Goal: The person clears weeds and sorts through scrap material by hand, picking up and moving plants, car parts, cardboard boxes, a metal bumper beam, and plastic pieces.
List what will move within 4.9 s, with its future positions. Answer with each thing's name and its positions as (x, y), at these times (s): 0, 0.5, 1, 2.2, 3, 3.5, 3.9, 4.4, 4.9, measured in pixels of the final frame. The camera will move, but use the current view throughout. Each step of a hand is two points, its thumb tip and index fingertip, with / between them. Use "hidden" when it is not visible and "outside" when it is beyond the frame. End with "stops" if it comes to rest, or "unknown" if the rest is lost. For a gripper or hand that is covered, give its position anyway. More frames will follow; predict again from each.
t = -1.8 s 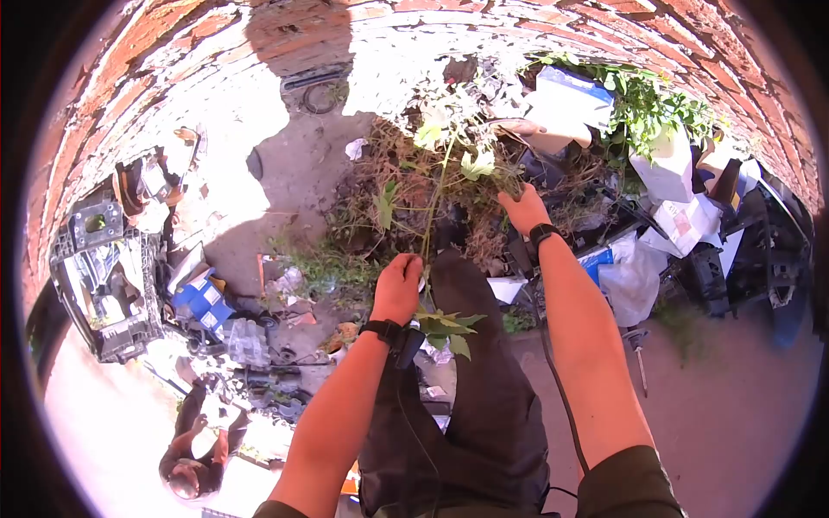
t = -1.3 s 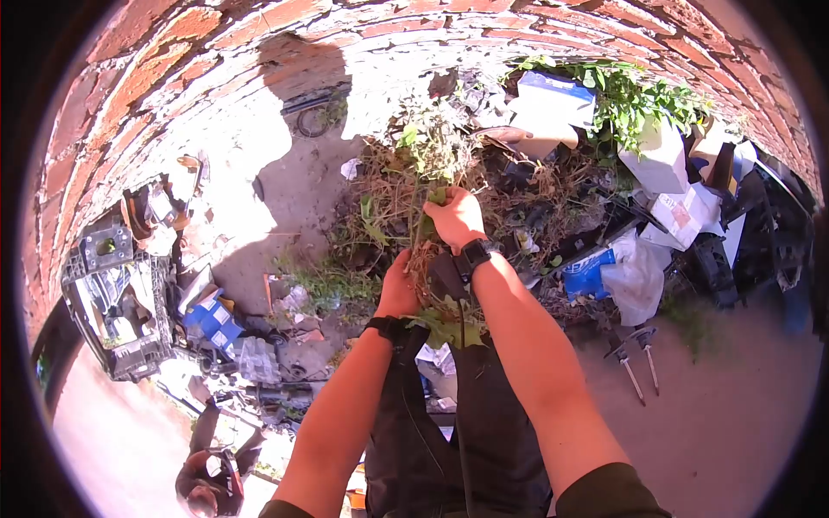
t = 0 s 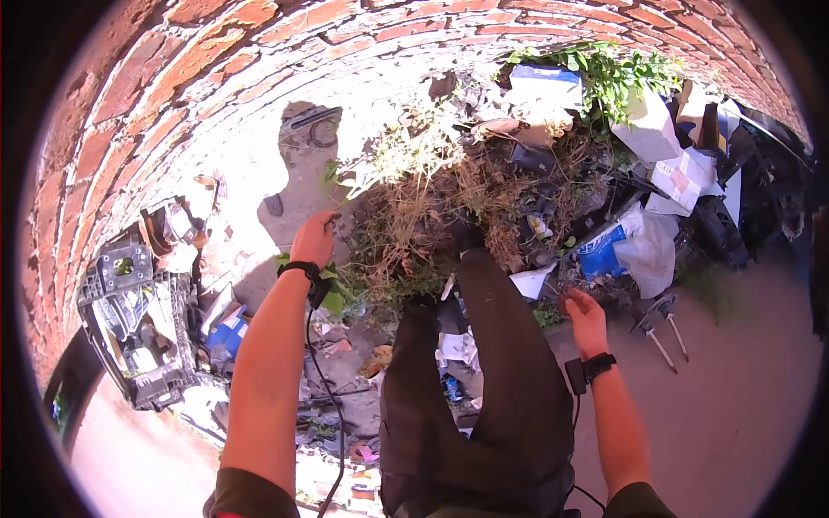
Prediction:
leafy green vine stem: (339, 210) (329, 174) (335, 178) hidden hidden hidden hidden hidden hidden
round metal engine mount: hidden (459, 94) (459, 94) (473, 101) (486, 174) (550, 242) (481, 337) hidden hidden
left hand: (328, 223)/(335, 214) (297, 199)/(306, 187) (315, 209)/(314, 198) (496, 126)/(488, 98) (480, 192)/(522, 184) (496, 234)/(524, 195) (503, 264)/(523, 233) (494, 191)/(513, 174) (449, 105)/(469, 73)
right hand: (567, 301)/(566, 289) (579, 311)/(574, 304) (578, 304)/(572, 296) (452, 244)/(446, 237) (541, 202)/(527, 190) (568, 260)/(579, 258) (496, 350)/(500, 355) (441, 452)/(440, 453) (515, 196)/(514, 189)

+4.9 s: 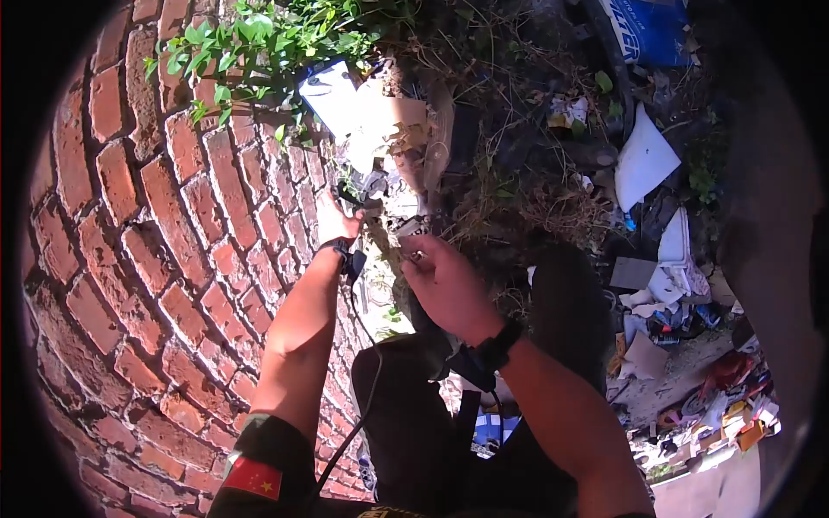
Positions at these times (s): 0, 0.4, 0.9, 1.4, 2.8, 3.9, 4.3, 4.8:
black car part with white label: (359, 197) (366, 188) (459, 184) hidden hidden hidden hidden hidden
small rusty car part: hidden hidden hidden (385, 180) (438, 239) hidden hidden hidden
left hand: (359, 209)/(324, 185) (362, 200)/(331, 184) (396, 229)/(391, 187) (389, 184)/(376, 170) (404, 241)/(404, 223) (547, 281)/(551, 257) (512, 210)/(521, 189) (462, 206)/(465, 197)
right hand: (409, 267)/(412, 246) (385, 216)/(397, 188) (445, 209)/(485, 165) (642, 468)/(655, 468) (460, 247)/(464, 221) (411, 284)/(411, 271) (487, 263)/(495, 245) (498, 258)/(511, 235)

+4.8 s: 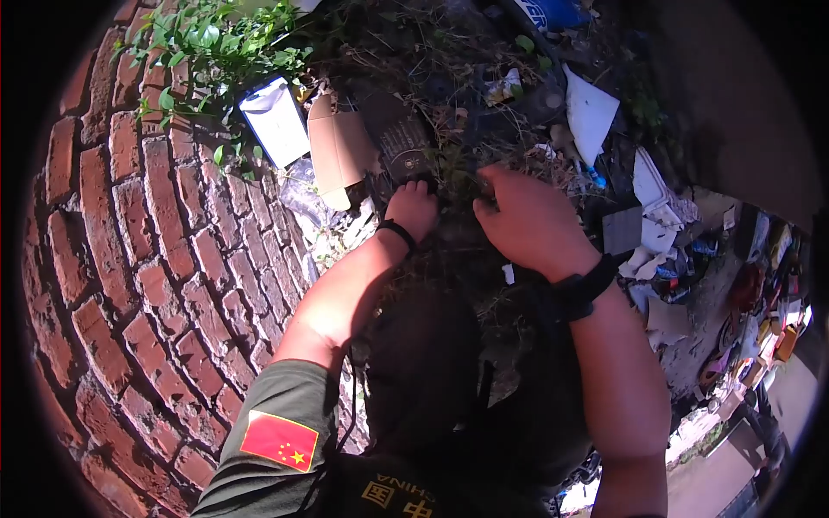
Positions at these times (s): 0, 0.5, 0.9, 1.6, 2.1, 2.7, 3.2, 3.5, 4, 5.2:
flat dark plastic piece: (421, 192) (408, 178) hidden hidden hidden hidden hidden hidden hidden hidden
small flat metal piece: hidden hidden (345, 232) (369, 215) (349, 231) (436, 174) hidden hidden hidden hidden
flattened brown and black cardboard box: (363, 145) (363, 145) (363, 145) (363, 145) (363, 145) (356, 149) (253, 163) (250, 104) hidden hidden
left hand: (423, 210)/(424, 201) (381, 166)/(382, 169) (720, 389)/(725, 346) (383, 225)/(371, 224) (348, 264)/(353, 236) (343, 182)/(334, 168) (239, 206)/(244, 204) (250, 149)/(260, 138) unknown
right hand: (486, 202)/(490, 176) (480, 247)/(481, 243) (439, 245)/(441, 227) (442, 235)/(442, 210) (367, 250)/(353, 209) (454, 190)/(458, 162) (732, 402)/(732, 393) (679, 381)/(689, 373) (644, 271)/(641, 251) (426, 225)/(421, 198)

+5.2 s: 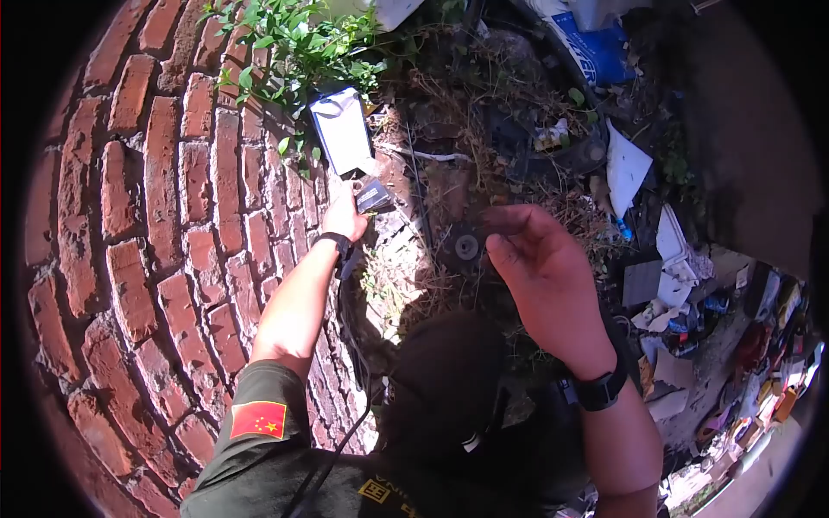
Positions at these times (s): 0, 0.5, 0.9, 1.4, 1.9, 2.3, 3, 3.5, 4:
clear plastic parts bag: (372, 196) (699, 179) hidden hidden hidden hidden hidden hidden hidden
left hand: (363, 212)/(354, 186) (675, 212)/(679, 142) (459, 156)/(450, 135) (371, 231)/(368, 223) (398, 133)/(388, 134) (421, 170)/(417, 165) (406, 262)/(406, 257) (364, 199)/(357, 192) (346, 215)/(341, 205)
right hand: (498, 241)/(495, 218) (425, 316)/(421, 295) (468, 275)/(468, 244) (465, 320)/(463, 281) (455, 314)/(453, 285) (466, 306)/(468, 289) (460, 299)/(460, 279) (450, 306)/(449, 273) (430, 290)/(442, 254)

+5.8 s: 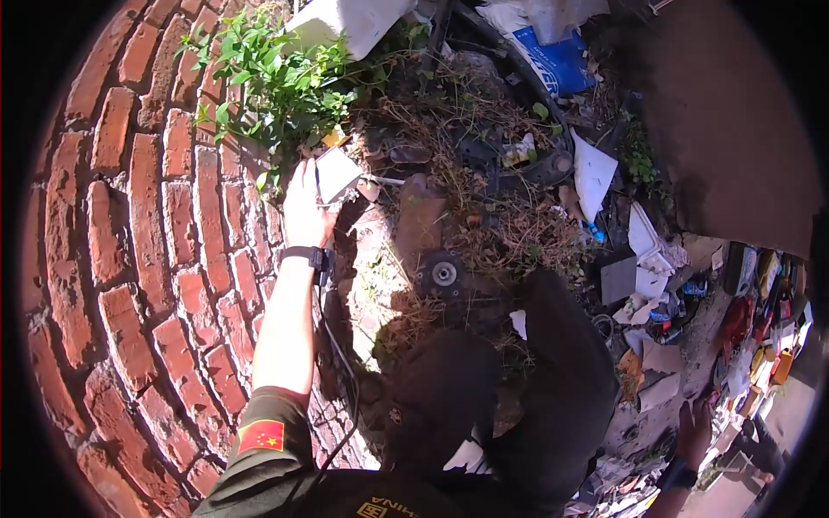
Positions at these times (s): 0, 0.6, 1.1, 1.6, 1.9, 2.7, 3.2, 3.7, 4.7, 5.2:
blue and white ignition coil box: (333, 175) (384, 33) (453, 164) (640, 103) (636, 132) stops
silver metal bracket with holes: hidden hidden hidden hidden hidden (363, 195) (363, 195) (372, 192) (390, 187) (407, 192)
left hand: (329, 197)/(310, 159) (292, 26)/(288, 19) (407, 238)/(422, 193) (335, 265)/(320, 263) (340, 255)/(320, 249) (337, 197)/(335, 191) (351, 208)/(353, 202) (374, 204)/(374, 197) (400, 204)/(380, 193) (406, 214)/(396, 190)
right hand: (687, 412)/(697, 399) (506, 200)/(495, 163) (513, 168)/(468, 176) (660, 159)/(622, 148) (641, 185)/(599, 170) (614, 195)/(573, 182) (614, 191)/(575, 176) (594, 191)/(555, 180) (586, 192)/(545, 178) (579, 204)/(538, 186)

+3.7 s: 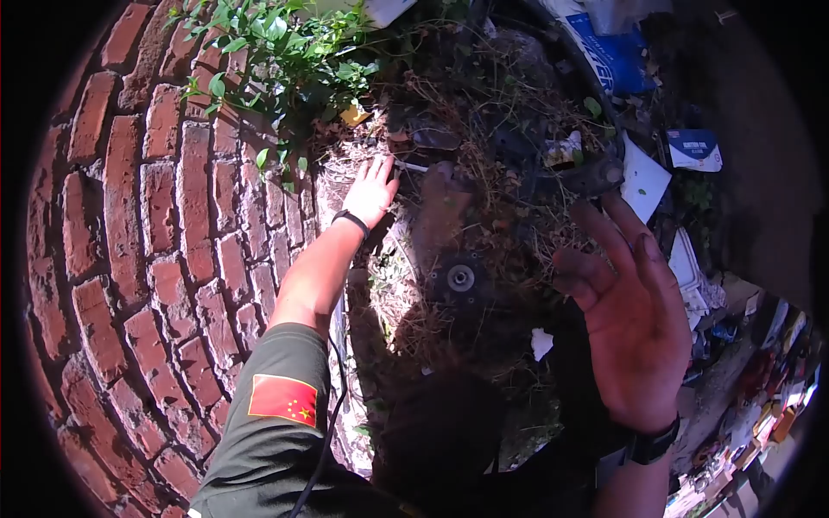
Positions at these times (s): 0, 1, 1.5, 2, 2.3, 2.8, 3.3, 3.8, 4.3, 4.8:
silver metal bracket with holes: (390, 177) (411, 173) (429, 182) (394, 202) (266, 219) (308, 107) hidden hidden hidden hidden
left hand: (391, 191)/(392, 183) (420, 194)/(400, 179) (425, 206)/(417, 178) (399, 231)/(375, 214) (290, 236)/(286, 224) (318, 97)/(322, 81) unknown
right hand: (664, 237)/(608, 202) (653, 238)/(595, 198) (640, 253)/(584, 208) (640, 246)/(600, 204) (485, 241)/(476, 227) (448, 310)/(463, 292) (424, 324)/(435, 297) (602, 261)/(606, 231) (669, 401)/(679, 381) (537, 373)/(536, 360)

